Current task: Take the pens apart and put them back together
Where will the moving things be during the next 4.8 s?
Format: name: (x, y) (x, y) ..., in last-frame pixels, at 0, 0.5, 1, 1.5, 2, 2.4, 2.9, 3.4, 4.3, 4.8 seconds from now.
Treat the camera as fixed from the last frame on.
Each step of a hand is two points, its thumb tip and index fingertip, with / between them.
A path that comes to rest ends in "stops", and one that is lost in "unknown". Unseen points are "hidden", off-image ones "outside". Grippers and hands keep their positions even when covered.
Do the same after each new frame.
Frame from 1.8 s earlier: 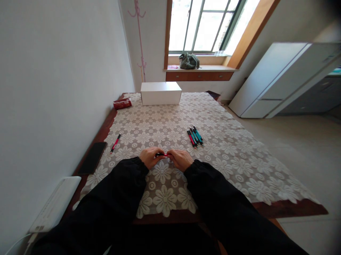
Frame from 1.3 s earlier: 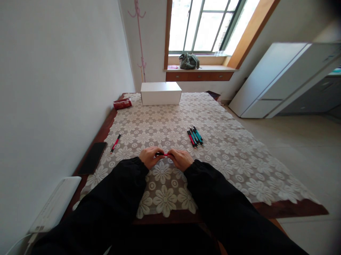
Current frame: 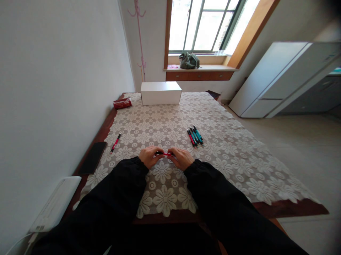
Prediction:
red and black pen: (166, 154) (166, 154) (166, 154) (167, 153) (166, 152) (167, 152) (166, 152) (165, 150) (167, 147) (167, 147)
left hand: (164, 156)/(163, 154) (165, 157)/(163, 154) (164, 156)/(163, 154) (164, 154)/(164, 152) (164, 155)/(164, 153) (163, 154)/(164, 152) (164, 155)/(164, 153) (161, 151)/(161, 150) (157, 147)/(160, 147) (157, 147)/(159, 147)
right hand: (168, 157)/(168, 154) (168, 156)/(169, 155) (168, 156)/(168, 156) (169, 155)/(168, 154) (169, 155)/(169, 155) (169, 154)/(169, 153) (169, 154)/(169, 154) (170, 153)/(169, 151) (174, 149)/(172, 146) (174, 150)/(173, 150)

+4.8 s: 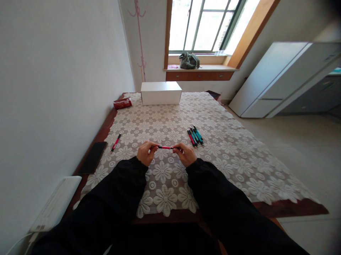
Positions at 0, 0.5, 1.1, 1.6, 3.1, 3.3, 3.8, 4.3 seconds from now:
left hand: (157, 147)/(159, 147) (158, 149)/(159, 147) (158, 149)/(157, 145) (158, 148)/(158, 145) (163, 154)/(163, 150) (163, 155)/(163, 151) (162, 154)/(162, 151) (157, 145)/(155, 141)
right hand: (174, 150)/(173, 149) (174, 148)/(175, 152) (177, 146)/(179, 155) (178, 145)/(181, 156) (180, 143)/(184, 141) (180, 143)/(185, 142) (178, 144)/(183, 144) (171, 153)/(172, 154)

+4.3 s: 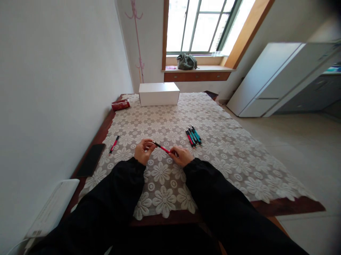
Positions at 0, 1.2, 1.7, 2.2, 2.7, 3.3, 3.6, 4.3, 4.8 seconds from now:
red and black pen: (164, 149) (190, 139) stops
red pen barrel: (115, 145) hidden (150, 150) (164, 151) stops
black pen grip section: (118, 138) (119, 138) (152, 141) (156, 148) (156, 151) stops
left hand: (156, 146)/(153, 142) (120, 142)/(120, 137) (153, 145)/(151, 136) (160, 151)/(156, 148) (159, 155)/(159, 152) (159, 153)/(160, 153) (159, 154)/(158, 157) (158, 153)/(158, 158) (160, 155)/(158, 153)
right hand: (169, 154)/(171, 154) (190, 144)/(194, 147) (174, 150)/(177, 155) (169, 154)/(167, 154) (173, 150)/(174, 157) (170, 152)/(174, 157) (170, 153)/(173, 157) (171, 154)/(170, 154) (172, 153)/(171, 152)

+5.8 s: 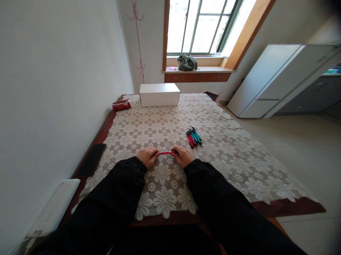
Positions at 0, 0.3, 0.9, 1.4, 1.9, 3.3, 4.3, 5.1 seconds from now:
red pen barrel: (167, 153) (167, 153) (167, 153) (167, 153) (170, 152) (175, 149) stops

